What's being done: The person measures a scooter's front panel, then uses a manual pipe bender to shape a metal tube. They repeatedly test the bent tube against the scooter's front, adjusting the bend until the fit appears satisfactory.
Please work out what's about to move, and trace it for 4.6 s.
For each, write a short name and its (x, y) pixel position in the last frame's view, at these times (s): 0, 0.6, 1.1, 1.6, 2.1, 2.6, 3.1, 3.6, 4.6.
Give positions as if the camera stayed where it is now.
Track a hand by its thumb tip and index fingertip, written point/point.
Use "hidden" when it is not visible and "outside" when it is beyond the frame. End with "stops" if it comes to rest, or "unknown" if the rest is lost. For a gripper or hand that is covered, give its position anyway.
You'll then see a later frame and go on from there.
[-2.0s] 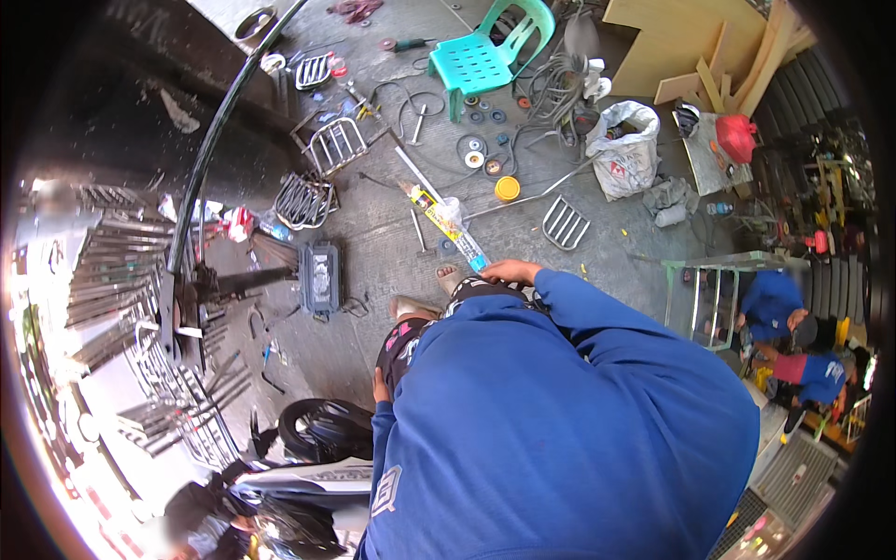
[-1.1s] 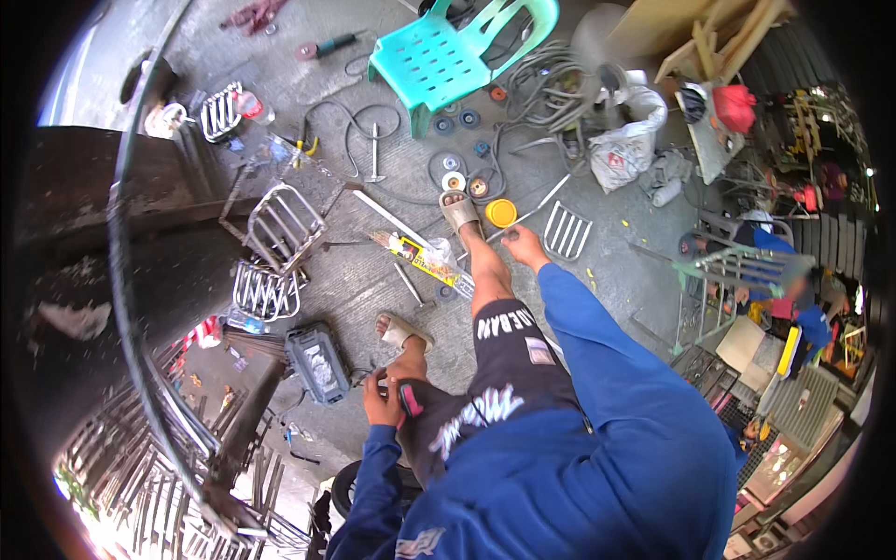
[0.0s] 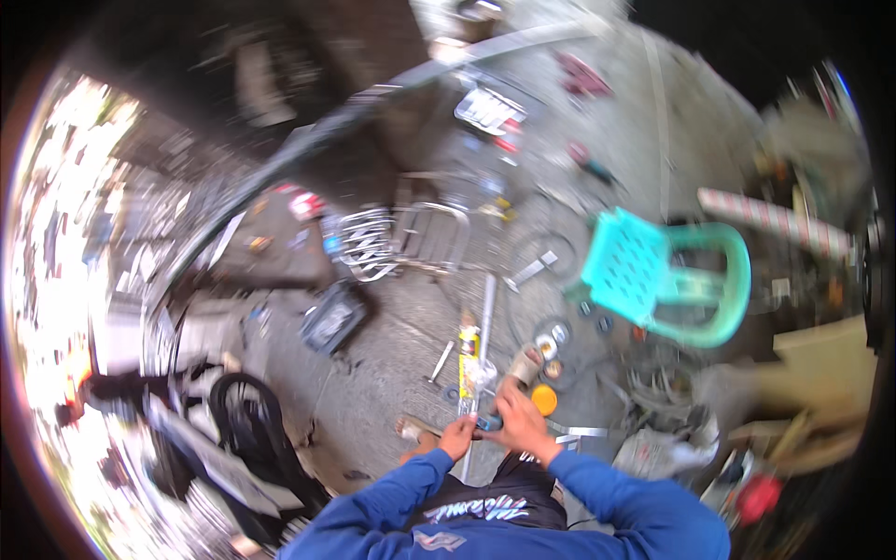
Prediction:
tape measure with yellow blade: (489, 423) (323, 553) outside (276, 557) outside outside outside outside outside
left hand: (474, 418)/(476, 417) (320, 553)/(327, 548) outside outside outside outside outside outside outside
right hand: (484, 429)/(499, 407) outside/(314, 542) (302, 545)/(308, 538) (272, 556)/(279, 555) outside outside outside outside outside

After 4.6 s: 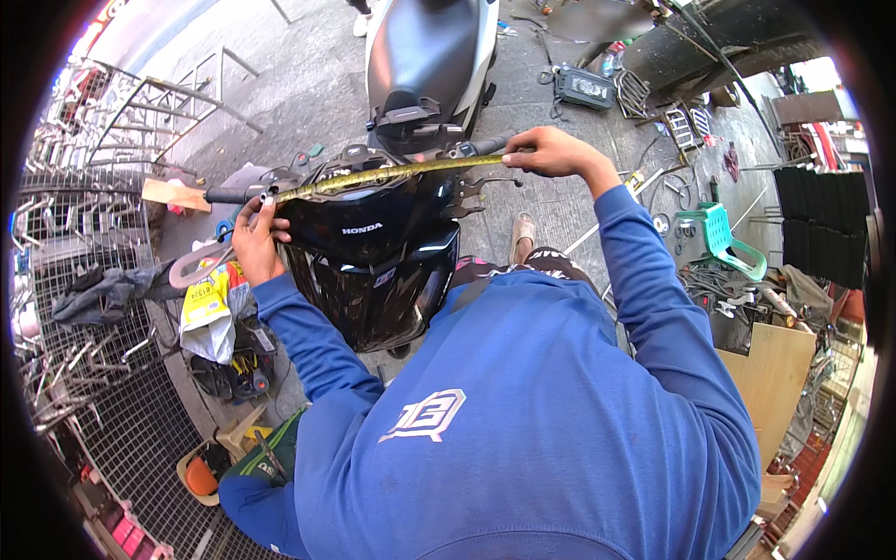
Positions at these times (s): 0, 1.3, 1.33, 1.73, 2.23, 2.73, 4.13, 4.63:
tape measure with yellow blade: (521, 154) (556, 213) (566, 216) (660, 181) (701, 129) (688, 65) (654, 13) (653, 12)
left hand: (269, 201)/(260, 199) (262, 217)/(258, 205) (284, 205)/(278, 194) (543, 62)/(527, 49) (629, 11)/(619, 6) outside outside outside
right hand: (507, 161)/(513, 162) (525, 210)/(523, 217) (534, 214)/(532, 223) (625, 178)/(617, 188) (678, 128)/(673, 137) (676, 65)/(672, 72) (653, 4)/(652, 10) (652, 4)/(652, 11)

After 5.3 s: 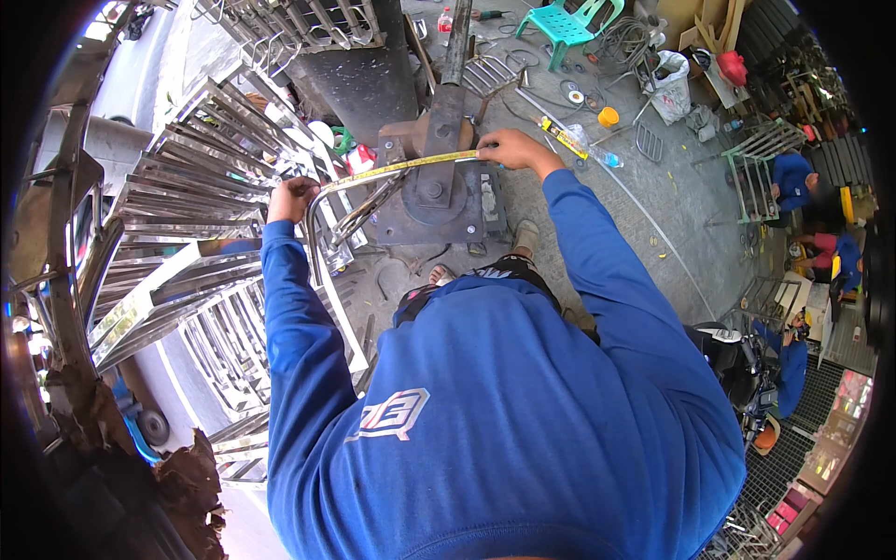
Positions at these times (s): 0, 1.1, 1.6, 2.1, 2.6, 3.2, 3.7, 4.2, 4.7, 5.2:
tape measure with yellow blade: (490, 151) (490, 151) (490, 151) (490, 149) (488, 150) (488, 152) (488, 151) (486, 152) (514, 164) (736, 68)
left hand: (317, 189)/(315, 184) (320, 188)/(317, 184) (319, 190)/(318, 183) (321, 189)/(316, 186) (320, 189)/(317, 184) (319, 190)/(315, 186) (318, 190)/(315, 185) (317, 191)/(312, 187) (351, 164)/(348, 157) (569, 196)/(560, 179)
right hand: (479, 156)/(480, 153) (479, 155)/(481, 151) (480, 155)/(482, 151) (481, 155)/(484, 151) (480, 155)/(482, 151) (477, 155)/(480, 151) (478, 155)/(481, 152) (477, 156)/(479, 152) (492, 157)/(485, 156) (670, 61)/(660, 38)

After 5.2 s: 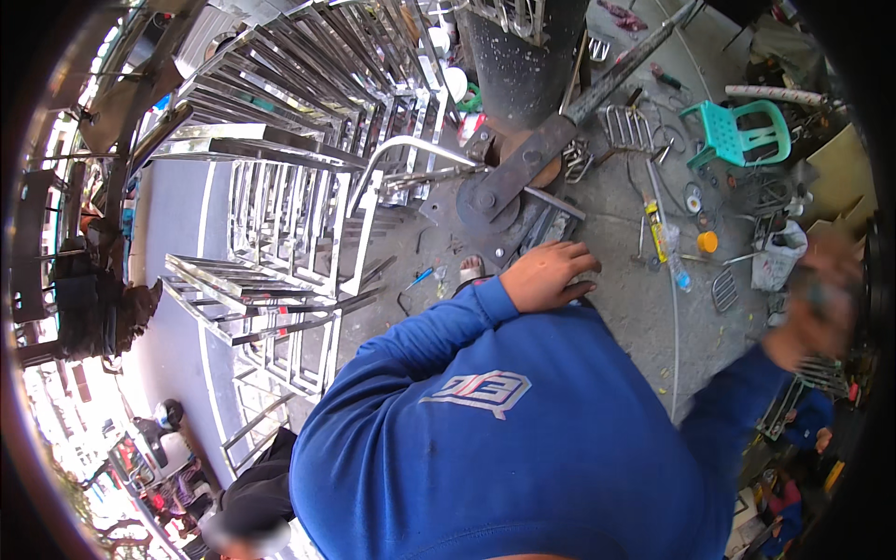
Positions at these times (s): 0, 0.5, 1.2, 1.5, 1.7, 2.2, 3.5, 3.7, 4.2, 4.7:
tape measure with yellow blade: (823, 298) hidden hidden hidden hidden hidden (627, 238) (570, 244) hidden hidden
pipe bender's long steel lever: (620, 70) (620, 70) (620, 70) (620, 70) (620, 70) (620, 70) (620, 70) (620, 70) (593, 64) (572, 53)
left hand: (589, 289)/(593, 269) (571, 287)/(574, 269) (513, 300)/(525, 286) (546, 318)/(558, 305) (583, 336)/(595, 324) (679, 359)/(683, 347) (618, 231)/(618, 220) (576, 222)/(567, 239) (545, 216)/(538, 230) (545, 212)/(539, 227)
right hand: (769, 242)/(777, 212) (778, 209)/(787, 186) (827, 327)/(840, 309) (835, 397)/(848, 383) (834, 432)/(847, 418) unknown

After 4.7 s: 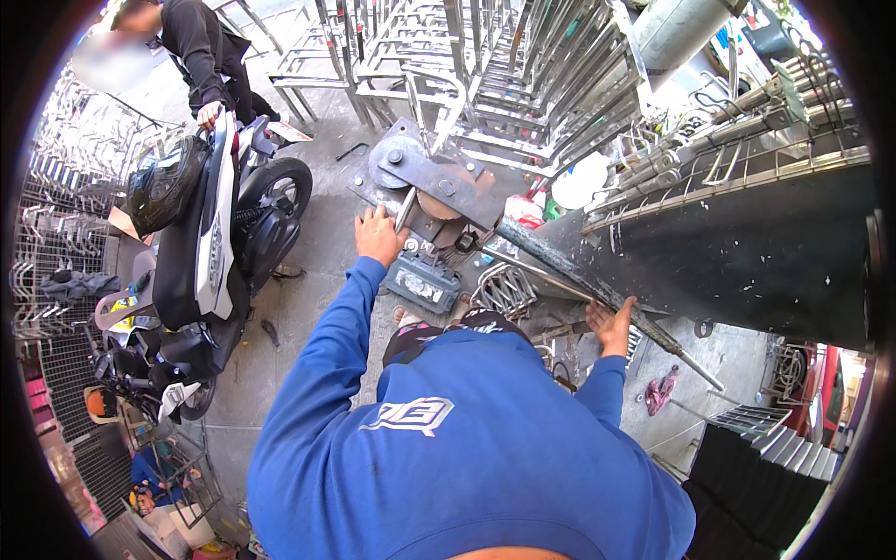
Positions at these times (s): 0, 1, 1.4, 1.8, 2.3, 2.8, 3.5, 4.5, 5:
metal locking pliers: (414, 101) (411, 95) (408, 96) (422, 77) (490, 211) (483, 226) (492, 181) (475, 92) (415, 122)
bent stainless steel tube: (459, 90) (452, 81) (452, 84) (453, 108) (456, 91) (452, 91) (453, 96) (453, 98) (450, 91)
pipe bender's long steel lever: (588, 283) (529, 227) stops
left hand: (405, 233)/(392, 228) (407, 237)/(394, 233) (409, 239)/(395, 236) (408, 238)/(397, 235) (404, 244)/(392, 241) stops
right hand: (637, 298)/(600, 303) (396, 79)/(405, 78) (397, 90)/(402, 95) (433, 22)/(438, 27) (512, 127)/(514, 138) (499, 190)/(499, 212) (528, 133)/(507, 146) (483, 95)/(473, 57) (394, 105)/(408, 82)

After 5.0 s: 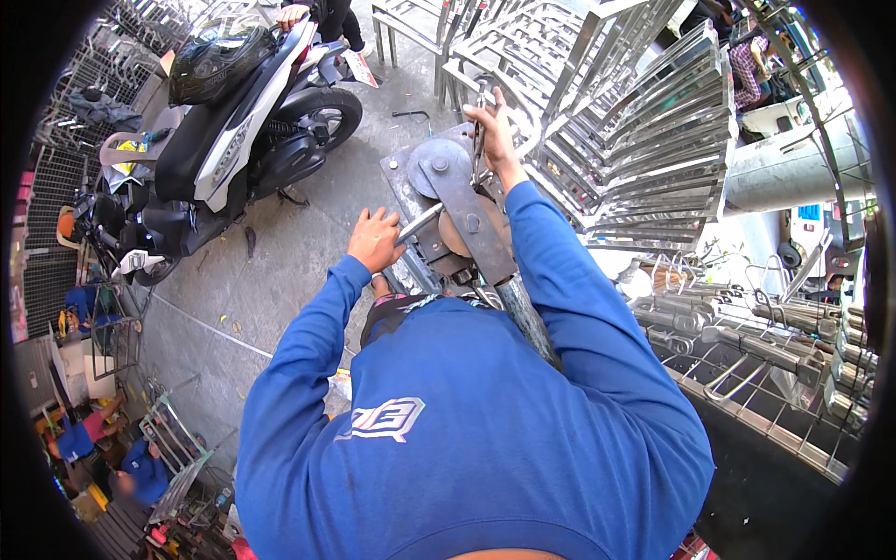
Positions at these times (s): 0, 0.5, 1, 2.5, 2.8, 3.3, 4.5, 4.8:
pipe bender's long steel lever: (526, 316) (526, 316) (526, 316) (526, 316) (526, 316) (541, 314) (508, 393) (509, 397)
left hand: (401, 249)/(390, 240) (401, 249)/(391, 239) (402, 248)/(390, 240) (402, 247)/(393, 238) (401, 248)/(393, 237) (400, 248)/(391, 238) (412, 235)/(403, 223) (413, 233)/(405, 220)
right hand: (469, 109)/(497, 91) (477, 92)/(481, 100) (483, 85)/(486, 94) (477, 92)/(475, 99) (475, 90)/(474, 99) (544, 288)/(549, 281) (539, 408)/(532, 413) (538, 412)/(530, 415)

